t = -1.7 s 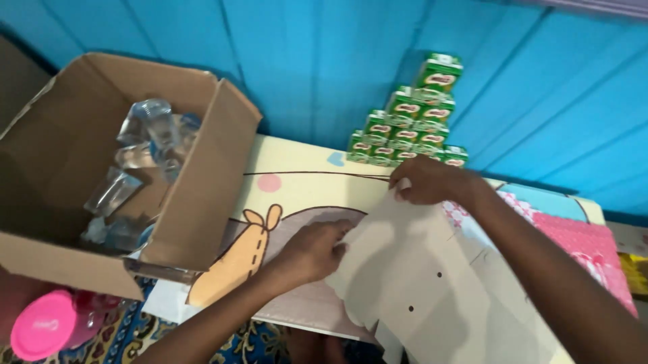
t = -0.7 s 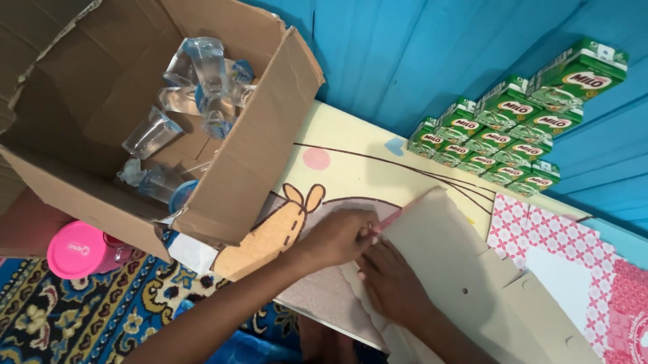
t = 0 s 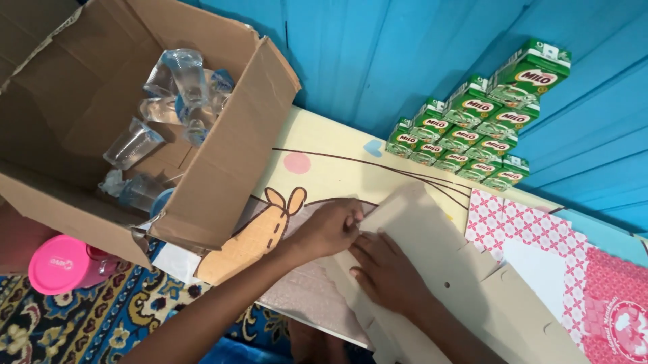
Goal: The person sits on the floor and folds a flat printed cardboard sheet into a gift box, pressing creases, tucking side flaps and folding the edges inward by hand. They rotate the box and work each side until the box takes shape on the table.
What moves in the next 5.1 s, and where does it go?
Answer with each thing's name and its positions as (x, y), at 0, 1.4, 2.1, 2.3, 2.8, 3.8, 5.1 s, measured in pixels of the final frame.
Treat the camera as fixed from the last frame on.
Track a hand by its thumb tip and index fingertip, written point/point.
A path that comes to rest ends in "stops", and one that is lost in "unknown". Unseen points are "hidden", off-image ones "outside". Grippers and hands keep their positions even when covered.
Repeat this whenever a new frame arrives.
left hand: (351, 230)/(357, 224) (367, 228)/(372, 225) (387, 213)/(388, 211) (390, 196)/(387, 202) (401, 202)/(402, 200) (400, 203)/(398, 202) (374, 213)/(373, 216)
right hand: (354, 274)/(350, 247) (373, 263)/(370, 231) (382, 253)/(386, 226) (402, 233)/(406, 208) (401, 226)/(408, 204) (402, 228)/(404, 210) (381, 242)/(377, 223)

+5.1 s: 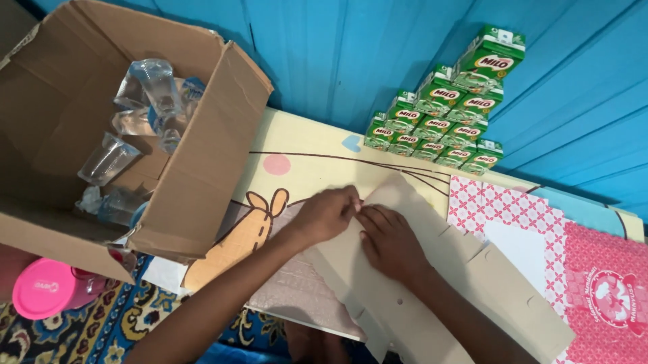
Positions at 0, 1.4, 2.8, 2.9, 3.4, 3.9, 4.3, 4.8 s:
left hand: (352, 206)/(352, 208) (332, 228)/(331, 228) (333, 223)/(333, 221) (338, 228)/(336, 228) (342, 210)/(343, 212) (363, 202)/(363, 203) (371, 197)/(371, 196) (380, 188)/(381, 185)
right hand: (363, 234)/(357, 215) (348, 246)/(334, 230) (353, 249)/(335, 232) (355, 248)/(339, 230) (360, 240)/(347, 225) (365, 232)/(361, 212) (368, 231)/(370, 204) (380, 222)/(387, 192)

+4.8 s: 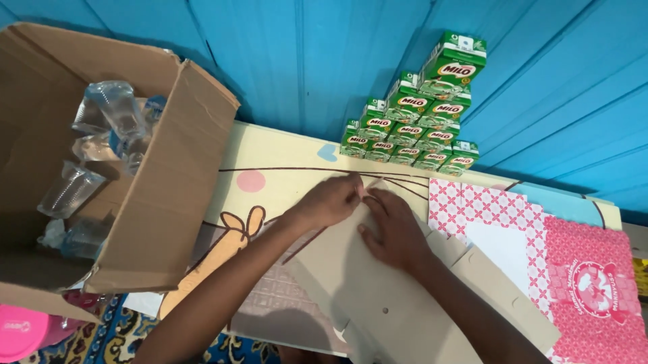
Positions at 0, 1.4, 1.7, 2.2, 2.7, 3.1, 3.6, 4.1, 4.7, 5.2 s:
pink printed cardboard box sheet with plain grey inside: (410, 295) (405, 305) (413, 319) (409, 331) outside (517, 361) (479, 333) (458, 305) (351, 263) (357, 268)
left hand: (356, 196)/(358, 193) (349, 192)/(363, 172) (366, 198)/(384, 197) (394, 212)/(393, 200) (390, 247)/(391, 233) (412, 246)/(409, 233) (414, 277)/(430, 249) (404, 352)/(431, 310) (300, 273)/(321, 240) (388, 327)/(412, 283)
right hand: (360, 229)/(364, 199) (448, 334)/(452, 305) outside outside outside outside outside outside/(527, 339) (412, 331)/(412, 308) (463, 361)/(454, 339)

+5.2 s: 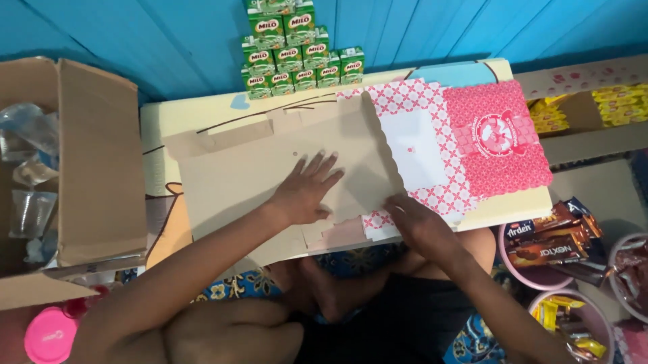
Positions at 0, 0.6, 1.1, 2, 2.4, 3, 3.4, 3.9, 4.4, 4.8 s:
pink printed cardboard box sheet with plain grey inside: (288, 178) (292, 174) (294, 172) (298, 174) (298, 173) (299, 173) (301, 172) stops
right hand: (397, 219)/(386, 206) (394, 218)/(386, 206) (391, 209)/(384, 201) (394, 209)/(390, 200) (388, 205)/(385, 201) (378, 209)/(377, 204) (374, 210)/(372, 204) (370, 215)/(365, 207) (366, 218)/(357, 210) (352, 217)/(347, 210)

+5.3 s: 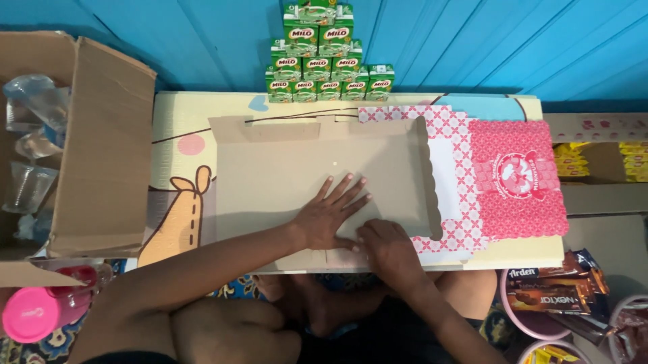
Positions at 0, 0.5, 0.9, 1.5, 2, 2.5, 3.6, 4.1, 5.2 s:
right hand: (362, 242)/(359, 234) (378, 241)/(380, 233) (391, 238)/(392, 231) (407, 236)/(408, 229) (417, 233)/(417, 228) (416, 231)/(417, 225) (381, 236)/(380, 227) (365, 234)/(363, 229) (378, 230)/(379, 226)

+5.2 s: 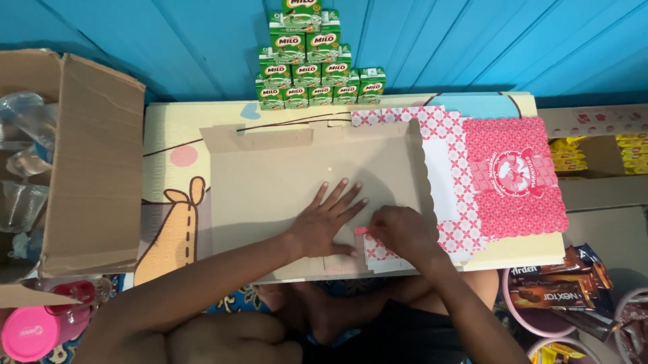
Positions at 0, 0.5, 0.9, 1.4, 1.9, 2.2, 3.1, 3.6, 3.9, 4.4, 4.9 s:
left hand: (357, 257)/(365, 203) (357, 256)/(365, 203) (359, 256)/(365, 203) (359, 254)/(367, 202) (359, 254)/(367, 201) (360, 255)/(367, 201) (372, 223)/(368, 222) stops
right hand: (374, 236)/(375, 231) (384, 236)/(386, 230) (388, 234)/(392, 226) (397, 232)/(399, 225) (406, 228)/(408, 220) (411, 228)/(413, 221) (427, 222)/(425, 213) (419, 227)/(418, 215) (411, 228)/(415, 217) (396, 230)/(401, 218) (378, 228)/(385, 219)

